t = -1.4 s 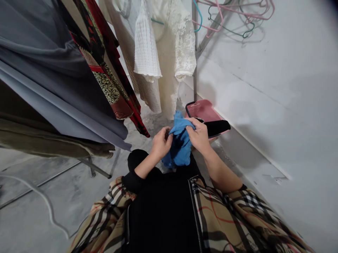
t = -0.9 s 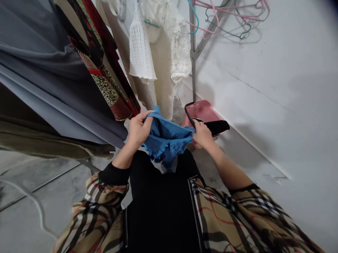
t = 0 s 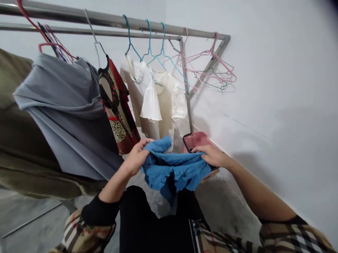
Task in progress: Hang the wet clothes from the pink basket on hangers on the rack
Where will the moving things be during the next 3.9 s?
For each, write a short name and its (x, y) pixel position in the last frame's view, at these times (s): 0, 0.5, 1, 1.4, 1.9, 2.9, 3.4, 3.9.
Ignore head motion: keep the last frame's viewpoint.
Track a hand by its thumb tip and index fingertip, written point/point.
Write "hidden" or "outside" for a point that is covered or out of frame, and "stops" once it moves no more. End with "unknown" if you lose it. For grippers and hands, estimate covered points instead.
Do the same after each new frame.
blue ruffled blouse: (173, 171) (150, 183) (150, 180) (153, 177) (156, 179) (168, 188) (157, 182) (161, 180)
turquoise wire hanger: (168, 62) (166, 58) (166, 47) (201, 66) (197, 115) (194, 176) (186, 157) (166, 154)
left hand: (156, 150)/(156, 144) (158, 159)/(152, 159) (155, 154)/(148, 159) (154, 151)/(151, 154) (156, 149)/(154, 147) (168, 166)/(170, 158) (160, 158)/(162, 152) (141, 160)/(143, 154)
right hand: (203, 156)/(191, 154) (189, 95)/(190, 89) (184, 63)/(180, 70) (222, 120)/(216, 120) unknown

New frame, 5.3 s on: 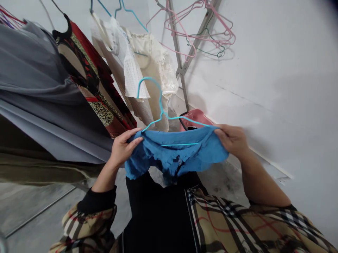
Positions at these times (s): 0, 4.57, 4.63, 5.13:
blue ruffled blouse: (177, 153) (182, 78) stops
left hand: (142, 138)/(141, 131) (158, 149)/(151, 144) (160, 149)/(155, 145) (167, 161)/(160, 155)
right hand: (215, 131)/(208, 131) (156, 174)/(150, 162) (157, 172)/(151, 161) (166, 158)/(159, 155)

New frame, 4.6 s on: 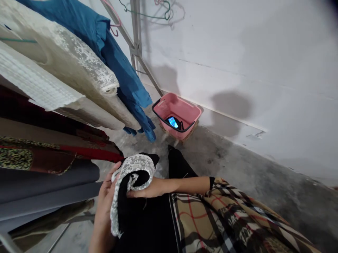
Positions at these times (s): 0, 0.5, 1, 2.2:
black garment with white lace trim: (132, 186) (141, 177) (141, 176) (133, 184)
left hand: (119, 172)/(119, 163) (134, 180)/(130, 171) (131, 177)/(131, 172) (115, 183)/(122, 179)
right hand: (123, 201)/(114, 188) (132, 177)/(126, 174) (133, 191)/(126, 187) (148, 174)/(154, 178)

